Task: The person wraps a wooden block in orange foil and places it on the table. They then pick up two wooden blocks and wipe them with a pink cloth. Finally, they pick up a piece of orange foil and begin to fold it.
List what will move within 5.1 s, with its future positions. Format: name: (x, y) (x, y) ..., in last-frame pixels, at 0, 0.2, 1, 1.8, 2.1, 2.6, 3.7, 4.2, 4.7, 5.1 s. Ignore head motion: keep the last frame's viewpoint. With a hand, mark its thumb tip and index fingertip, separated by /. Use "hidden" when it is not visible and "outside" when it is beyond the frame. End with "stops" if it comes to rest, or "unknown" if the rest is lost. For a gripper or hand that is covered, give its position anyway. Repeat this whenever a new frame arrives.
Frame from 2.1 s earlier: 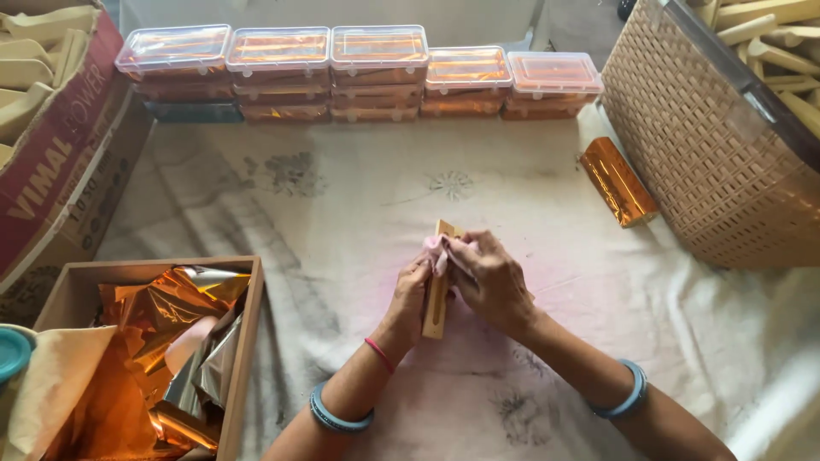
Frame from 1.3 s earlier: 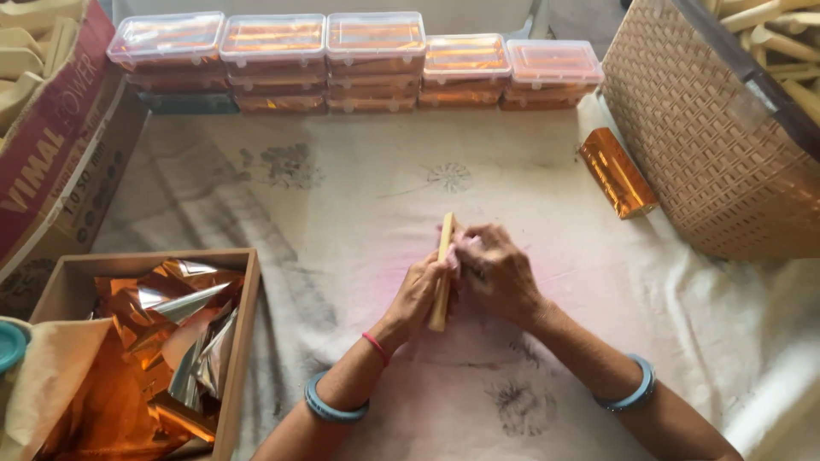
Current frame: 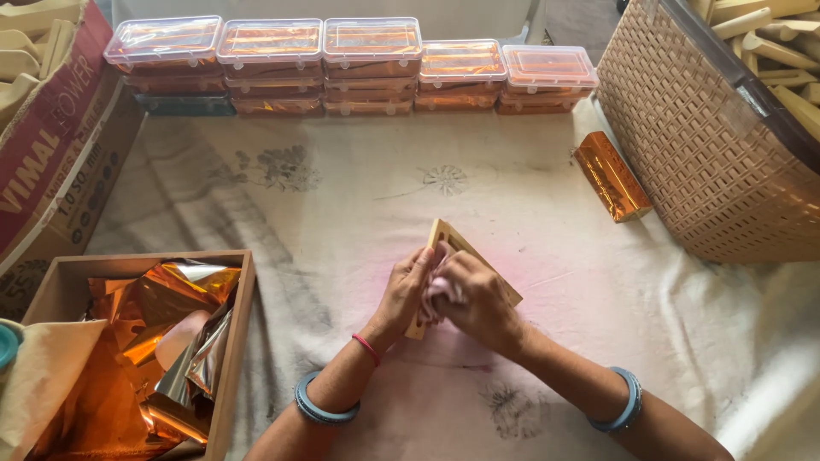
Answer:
slotted wooden block: (427, 278) (422, 270) (439, 295) (436, 275) (415, 259) (432, 272) (436, 279) (430, 266) (436, 277) (419, 260)
pink cloth: (441, 289) (423, 312) (455, 250) (451, 270) (428, 304) (446, 269) (457, 266) (417, 325) (442, 270) (417, 331)
left hand: (425, 251)/(441, 259) (409, 244)/(429, 256) (442, 260)/(450, 231) (439, 259)/(442, 226) (414, 250)/(423, 234) (434, 252)/(451, 239) (442, 258)/(457, 237) (413, 248)/(433, 260) (434, 256)/(455, 257) (408, 241)/(427, 241)
right hand: (428, 293)/(435, 278) (417, 330)/(425, 314) (446, 271)/(456, 240) (444, 284)/(453, 254) (427, 319)/(422, 289) (442, 279)/(449, 250) (460, 269)/(460, 238) (422, 326)/(413, 306) (443, 281)/(456, 250) (430, 334)/(425, 317)

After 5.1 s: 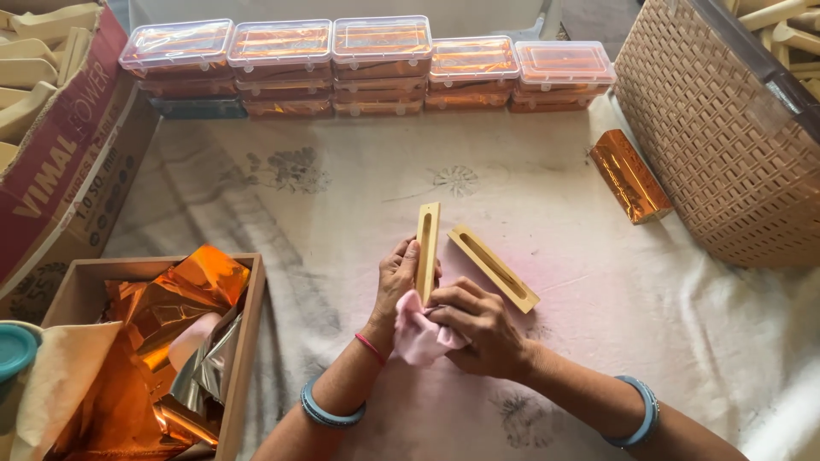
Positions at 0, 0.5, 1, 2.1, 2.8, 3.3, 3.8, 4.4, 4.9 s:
slotted wooden block: (425, 259) (464, 258) (435, 250) (432, 251) (368, 230) (373, 243) stops
slotted wooden block: (493, 268) (493, 268) (493, 268) (493, 268) (484, 265) (464, 272) (469, 259) (451, 249) (455, 250)
pink cloth: (422, 332) (451, 280) (413, 313) (427, 287) (489, 261) (464, 251) (448, 259) (490, 235) (494, 233)
left hand: (413, 240)/(433, 239) (438, 250)/(466, 258) (407, 243)/(446, 262) (394, 243)/(426, 238) (389, 241)/(356, 210) (421, 246)/(408, 216) (422, 250)/(438, 245) (429, 253)/(438, 238) (430, 256)/(439, 242)
right hand: (435, 335)/(429, 317) (454, 272)/(459, 248) (430, 319)/(422, 284) (426, 313)/(420, 290) (472, 254)/(484, 234) (465, 271)/(454, 245) (448, 282)/(446, 255) (486, 251)/(484, 238) (498, 241)/(495, 232)

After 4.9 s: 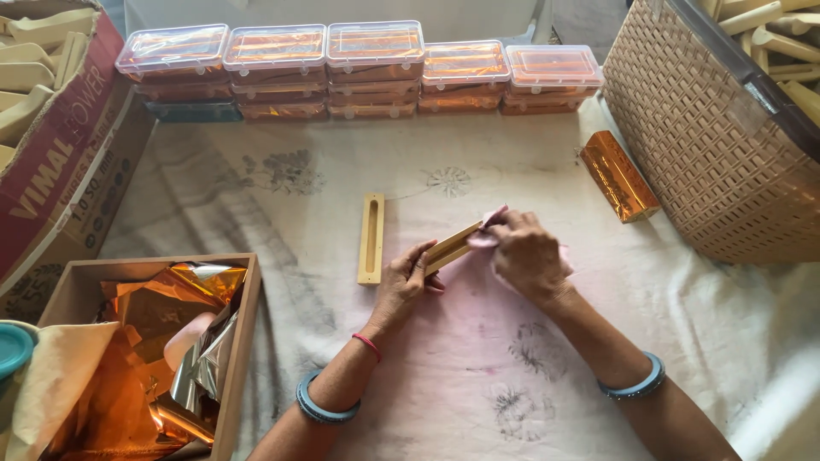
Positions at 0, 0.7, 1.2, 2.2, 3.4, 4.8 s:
pink cloth: (492, 232) (447, 246) (480, 233) (495, 236) (442, 235) (447, 279)
left hand: (429, 254)/(438, 240) (422, 250)/(426, 235) (443, 277)/(429, 222) (432, 251)/(434, 243) (432, 247)/(428, 228) (433, 256)/(441, 245)
right hand: (495, 239)/(492, 230) (457, 263)/(446, 246) (475, 248)/(480, 236) (508, 228)/(498, 222) (447, 268)/(441, 240) (444, 280)/(446, 270)

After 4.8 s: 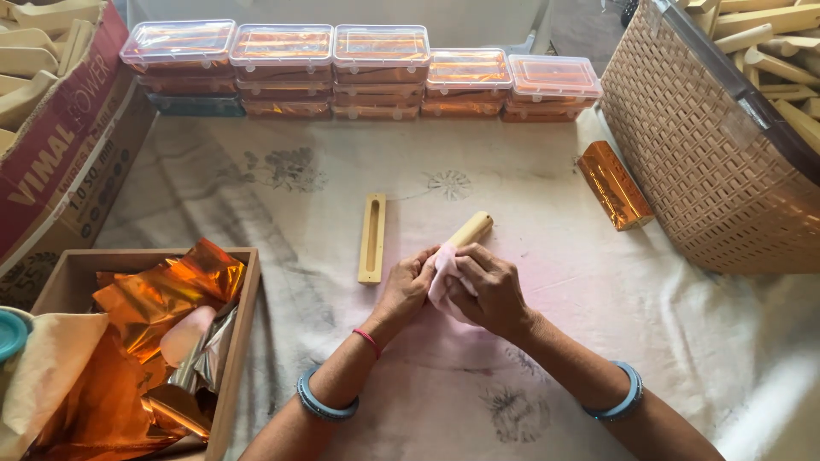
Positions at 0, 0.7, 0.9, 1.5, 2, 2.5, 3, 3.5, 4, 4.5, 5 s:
slotted wooden block: (457, 245) (459, 255) (445, 234) (428, 248) (449, 273) (429, 241) (417, 252) (438, 276) (440, 278) (429, 255) (519, 247)
pink cloth: (447, 279) (498, 246) (498, 249) (431, 283) (484, 243) (439, 288) (454, 263) (460, 265) (461, 279) (450, 331) (555, 268)
left hand: (432, 256)/(441, 246) (445, 267)/(449, 253) (421, 242)/(427, 236) (404, 233)/(439, 241) (444, 256)/(460, 277) (418, 241)/(437, 250) (424, 250)/(438, 235) (439, 255)/(460, 249) (444, 261)/(458, 249) (423, 249)/(435, 240) (511, 246)/(510, 216)
right hand: (444, 280)/(446, 270) (490, 228)/(492, 211) (484, 232)/(479, 230) (438, 293)/(439, 267) (482, 225)/(487, 219) (433, 287)/(446, 275) (467, 256)/(459, 241) (464, 260)/(460, 230) (460, 273)/(461, 248) (454, 321)/(445, 317) (560, 257)/(566, 239)

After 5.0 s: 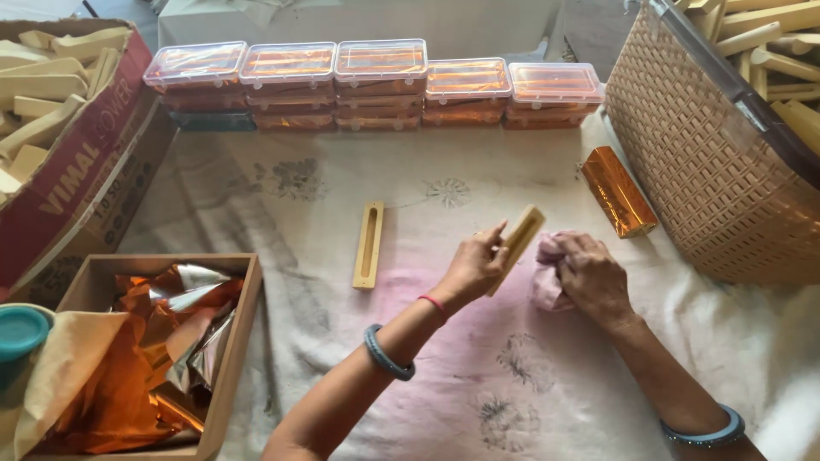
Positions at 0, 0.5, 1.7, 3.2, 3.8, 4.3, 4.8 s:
slotted wooden block: (368, 246) (369, 243) (413, 254) (407, 253) stops
slotted wooden block: (514, 250) (479, 223) stops
pink cloth: (552, 270) (537, 266) (396, 281) (439, 228) (442, 224) (450, 244) (398, 251)
left hand: (506, 249)/(505, 220) (380, 268)/(356, 249) (400, 280)/(400, 243) (399, 278)/(388, 228) (396, 276)/(376, 220) stops
right hand: (556, 259)/(563, 240) (536, 295)/(541, 265) (402, 292)/(395, 278) (451, 248)/(436, 220) (448, 241)/(435, 224) (449, 252)/(455, 247) (405, 272)/(389, 250)

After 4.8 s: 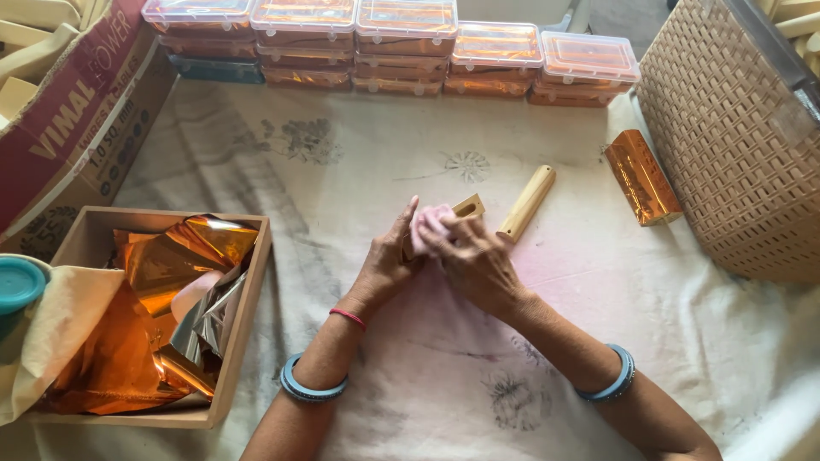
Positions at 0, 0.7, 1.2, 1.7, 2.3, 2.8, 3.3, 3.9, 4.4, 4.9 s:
slotted wooden block: (443, 225) (445, 228) (446, 230) (450, 227) (453, 225) (448, 232) (423, 225) (422, 240) (452, 256) (458, 242)
pink cloth: (433, 228) (480, 214) (474, 226) (453, 257) (435, 233) (474, 215) (464, 241) (425, 262) (486, 226) (513, 240)
left hand: (427, 255)/(414, 194) (430, 255)/(432, 214) (430, 256)/(437, 218) (430, 251)/(435, 215) (421, 224)/(440, 236) (442, 259)/(438, 225) (407, 222)/(412, 210) (386, 210)/(437, 214) (466, 255)/(475, 246) (443, 235)/(452, 250)
right hand: (438, 250)/(424, 226) (475, 224)/(472, 213) (472, 241)/(470, 217) (455, 252)/(444, 242) (435, 267)/(426, 226) (474, 226)/(479, 198) (459, 250)/(468, 241) (423, 293)/(412, 263) (483, 209)/(478, 210) (512, 194)/(494, 195)

